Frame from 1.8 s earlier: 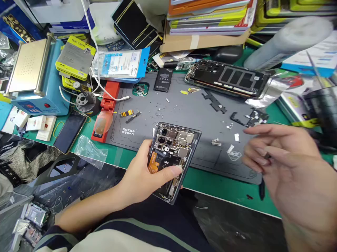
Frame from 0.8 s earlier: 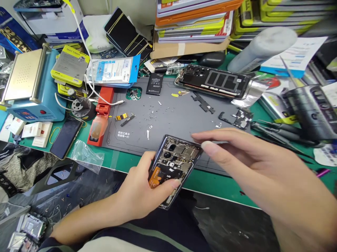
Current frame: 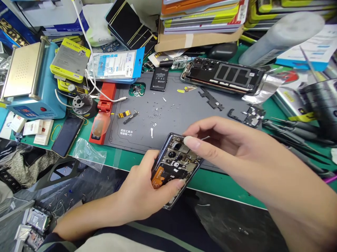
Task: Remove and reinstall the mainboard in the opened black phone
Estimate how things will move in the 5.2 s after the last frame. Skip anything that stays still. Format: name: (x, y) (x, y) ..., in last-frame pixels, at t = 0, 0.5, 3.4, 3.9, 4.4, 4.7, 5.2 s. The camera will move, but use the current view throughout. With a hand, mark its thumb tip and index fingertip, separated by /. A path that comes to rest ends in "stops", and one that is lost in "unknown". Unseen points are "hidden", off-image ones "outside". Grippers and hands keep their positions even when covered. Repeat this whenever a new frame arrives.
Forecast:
opened black phone: (175, 170) (175, 172) (183, 205) (186, 203) (193, 172) (176, 168) (173, 168)
left hand: (185, 182)/(168, 163) (184, 185)/(167, 164) (161, 186)/(177, 189) (163, 183)/(195, 185) (175, 180)/(180, 170) (181, 185)/(166, 169) (181, 186)/(167, 172)

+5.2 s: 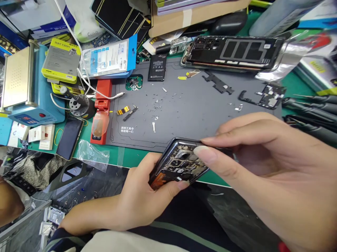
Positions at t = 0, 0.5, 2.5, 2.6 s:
opened black phone: (178, 165) (174, 167) (164, 157) (163, 156)
left hand: (189, 183)/(172, 168) (186, 183)/(171, 168) (177, 150)/(166, 145) (177, 149)/(166, 144)
right hand: (195, 149)/(201, 147) (188, 143)/(196, 144) unknown

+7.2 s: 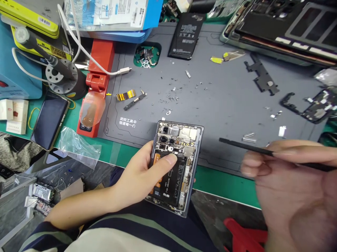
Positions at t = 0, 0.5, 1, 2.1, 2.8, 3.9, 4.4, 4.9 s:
black plastic spudger: hidden hidden hidden (267, 156) (285, 160) (283, 127) (287, 127) (292, 128)

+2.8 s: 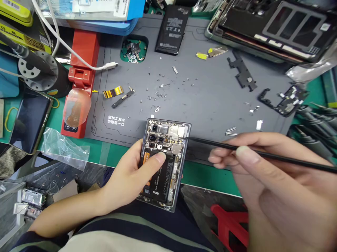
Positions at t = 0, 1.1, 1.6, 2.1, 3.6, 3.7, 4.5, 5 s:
black plastic spudger: (261, 154) (259, 122) (262, 123) (266, 123) (245, 163) (241, 165) (219, 153) (252, 158)
right hand: (231, 149)/(233, 146) (221, 131)/(211, 138) unknown

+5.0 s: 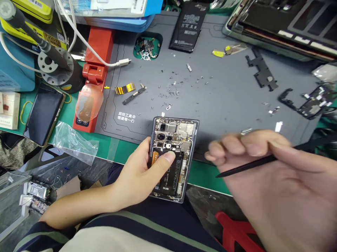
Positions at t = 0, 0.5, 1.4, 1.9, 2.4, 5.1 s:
black plastic spudger: (274, 157) (220, 165) (220, 169) (222, 164) (225, 160) hidden
left hand: (175, 151)/(172, 144) (174, 155)/(173, 147) (174, 156)/(173, 152) (176, 156)/(172, 145) (175, 158)/(173, 146) (175, 152)/(171, 146)
right hand: (267, 137)/(250, 159) (189, 155)/(181, 148) (190, 157)/(174, 149) unknown

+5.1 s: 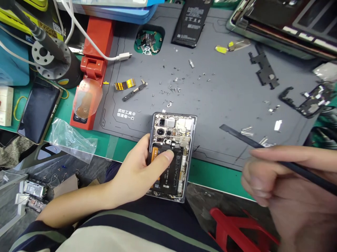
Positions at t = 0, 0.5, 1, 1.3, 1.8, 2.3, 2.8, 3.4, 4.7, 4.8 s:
black plastic spudger: hidden hidden (238, 192) (253, 179) (241, 194) (254, 177) (253, 172) (238, 192) (253, 177) (253, 173)
left hand: (175, 150)/(171, 144) (173, 149)/(171, 141) (172, 148)/(170, 142) (171, 149)/(169, 144) (171, 149)/(170, 143) (172, 149)/(169, 146) (171, 149)/(169, 144) (172, 148)/(168, 148) (172, 149)/(167, 151) (173, 149)/(167, 151)

